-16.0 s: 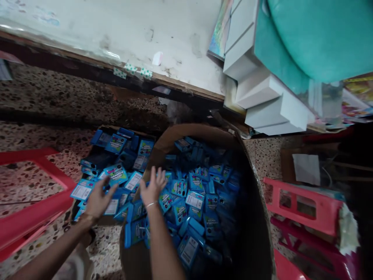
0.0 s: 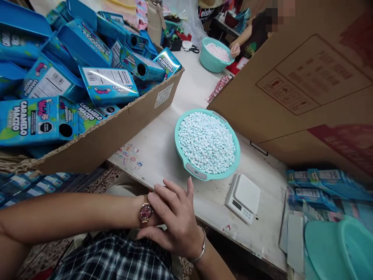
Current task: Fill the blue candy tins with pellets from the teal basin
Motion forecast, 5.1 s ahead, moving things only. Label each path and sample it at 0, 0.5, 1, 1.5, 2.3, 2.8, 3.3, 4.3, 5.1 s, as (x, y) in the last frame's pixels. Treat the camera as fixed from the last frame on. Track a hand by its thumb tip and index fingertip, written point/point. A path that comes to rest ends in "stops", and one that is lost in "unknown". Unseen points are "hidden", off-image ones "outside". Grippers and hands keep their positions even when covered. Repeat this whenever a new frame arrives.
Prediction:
blue candy tin: hidden hidden hidden hidden hidden hidden (89, 31) (179, 168) (173, 185)
blue candy tin: (142, 67) (142, 67) (142, 67) (142, 67) (142, 67) (131, 65) (205, 87) (239, 195) (189, 162)
right hand: (140, 230)/(146, 196) (150, 223)/(143, 209) (201, 210)/(194, 207) (221, 200)/(219, 199) (192, 144)/(202, 119) (142, 78)/(137, 53) (208, 91)/(205, 83) (239, 211)/(249, 190) (195, 195)/(213, 154)

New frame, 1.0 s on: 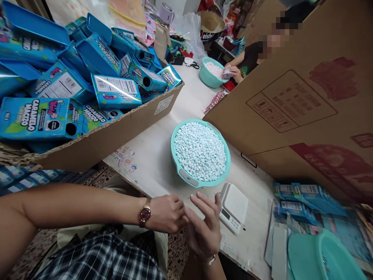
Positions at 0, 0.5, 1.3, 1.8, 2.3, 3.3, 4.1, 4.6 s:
blue candy tin: hidden hidden hidden hidden (115, 59) (173, 172) (166, 188) (189, 134)
blue candy tin: (146, 78) (146, 78) (146, 78) (138, 77) (201, 104) (227, 202) (183, 168) (195, 126)
left hand: (184, 220)/(179, 219) (185, 217)/(183, 217) (148, 200)/(165, 181) (106, 95)/(119, 80) (91, 17)/(139, 73) (169, 182)/(181, 156) (178, 192)/(174, 155) (187, 138)/(195, 122)
right hand: (191, 215)/(184, 211) (210, 206)/(208, 205) (186, 151)/(197, 130) (146, 88)/(144, 67) (202, 109)/(201, 101) (225, 216)/(235, 197) (186, 197)/(205, 161) (229, 149)/(237, 140)

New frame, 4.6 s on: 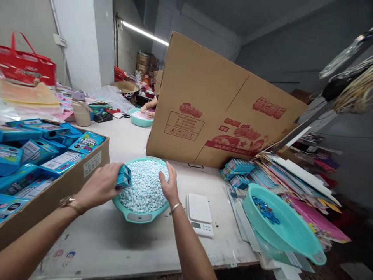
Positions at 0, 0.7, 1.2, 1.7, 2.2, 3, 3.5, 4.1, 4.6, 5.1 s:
blue candy tin: (122, 180) (145, 172) (142, 168) (142, 170) (143, 172) (140, 173) (140, 182) (146, 172) stops
blue candy tin: (125, 172) (147, 164) (143, 160) (143, 162) (143, 163) (141, 165) (141, 174) (146, 163) stops
left hand: (120, 185)/(123, 169) (143, 177)/(146, 164) (143, 173)/(143, 160) (143, 175)/(143, 162) (143, 176)/(143, 164) (139, 179)/(141, 167) (132, 186)/(141, 173) (147, 176)/(145, 163) stops
right hand: (159, 174)/(164, 164) (152, 160)/(152, 159) (151, 152)/(151, 155) (149, 153)/(149, 155) (150, 152)/(149, 155) (153, 155)/(151, 155) (154, 168)/(151, 169) (157, 153)/(157, 155) (154, 155)/(154, 156) (153, 155)/(152, 157)

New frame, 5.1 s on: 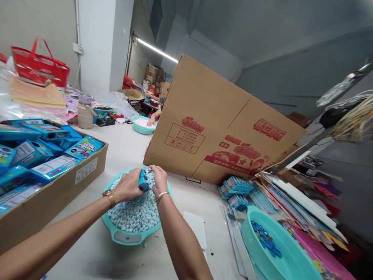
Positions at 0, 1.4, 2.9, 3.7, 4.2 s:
blue candy tin: (143, 184) (142, 184) (114, 193) (139, 185) (141, 189)
blue candy tin: (145, 174) (145, 174) (120, 181) (140, 176) (143, 180)
left hand: (142, 188)/(143, 175) (145, 188)/(144, 175) (123, 197)/(118, 173) (143, 189)/(143, 173) (142, 191)/(145, 175)
right hand: (151, 166)/(150, 168) (152, 162)/(150, 164) (138, 198)/(138, 191) (155, 162)/(156, 164) (154, 169)/(146, 171)

